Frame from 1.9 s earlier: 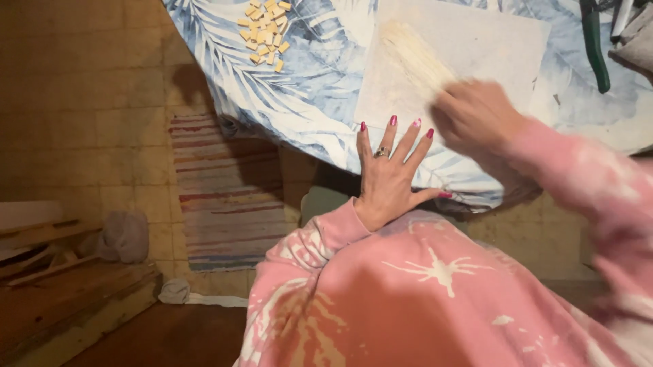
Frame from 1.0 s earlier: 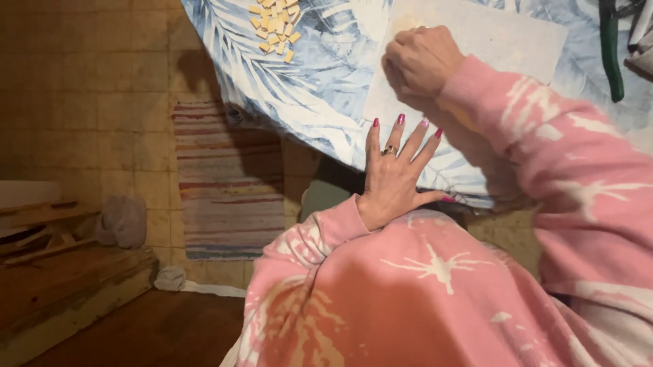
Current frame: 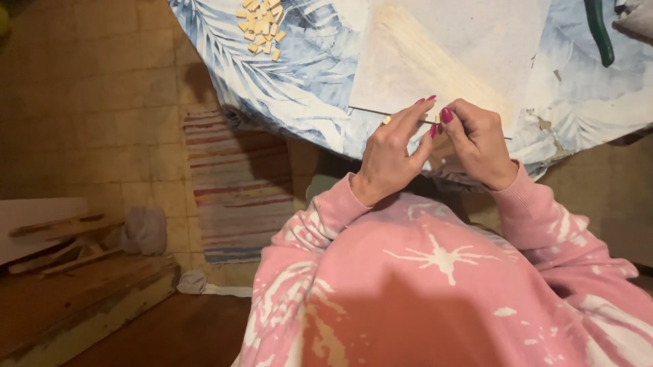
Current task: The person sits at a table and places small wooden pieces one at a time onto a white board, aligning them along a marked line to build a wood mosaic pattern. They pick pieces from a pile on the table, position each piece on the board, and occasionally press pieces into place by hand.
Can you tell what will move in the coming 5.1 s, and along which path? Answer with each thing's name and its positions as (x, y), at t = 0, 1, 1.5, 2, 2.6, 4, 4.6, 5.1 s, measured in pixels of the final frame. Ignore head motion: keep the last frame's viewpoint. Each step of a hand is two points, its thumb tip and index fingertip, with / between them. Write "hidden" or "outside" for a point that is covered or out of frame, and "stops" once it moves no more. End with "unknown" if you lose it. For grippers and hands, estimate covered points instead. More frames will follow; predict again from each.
small yellow wooden piece: (439, 122) hidden hidden hidden (428, 111) hidden hidden hidden
left hand: (428, 132)/(431, 98) (436, 180)/(418, 115) (436, 184)/(419, 118) (437, 155)/(420, 106) (418, 127)/(425, 97) (440, 182)/(426, 114) stops
right hand: (444, 113)/(442, 122) (410, 82)/(426, 84) (376, 59)/(390, 57) (470, 116)/(473, 118) (434, 109)/(433, 115) (420, 101)/(419, 93) (446, 110)/(453, 110) (491, 144)/(485, 133)

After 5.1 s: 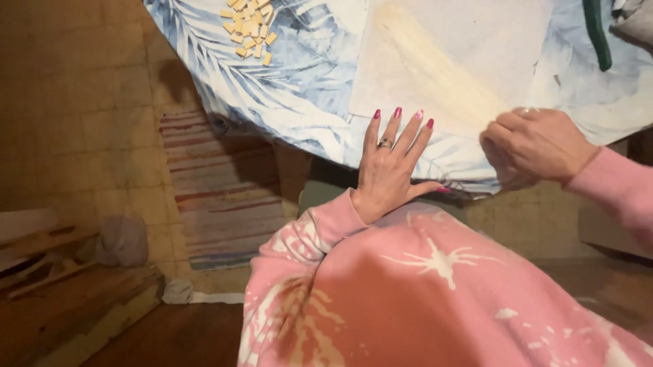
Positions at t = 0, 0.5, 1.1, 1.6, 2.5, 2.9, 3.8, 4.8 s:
left hand: (439, 189)/(428, 123) (434, 137)/(439, 100) (439, 151)/(447, 110) (437, 146)/(443, 111) (432, 136)/(445, 109) (436, 132)/(440, 113) (434, 132)/(439, 110) (442, 184)/(438, 124)
right hand: (494, 148)/(488, 137) (451, 112)/(451, 119) (458, 105)/(458, 118) (451, 110)/(453, 115) (459, 129)/(459, 125) (463, 110)/(461, 120) (447, 120)/(447, 129) (391, 49)/(397, 49)

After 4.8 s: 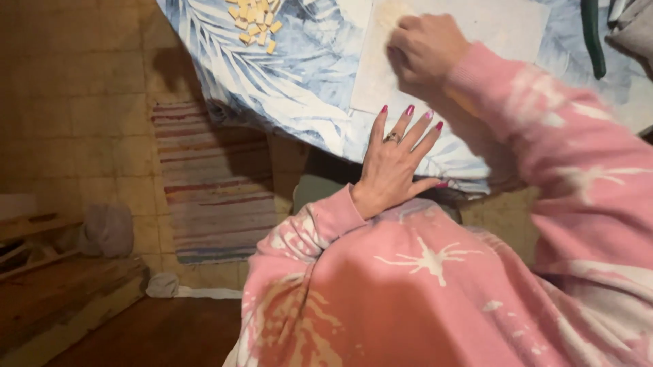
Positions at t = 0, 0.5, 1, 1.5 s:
right hand: (392, 50)/(398, 51) (406, 68)/(411, 71) (479, 135)/(477, 130) (435, 102)/(438, 104)

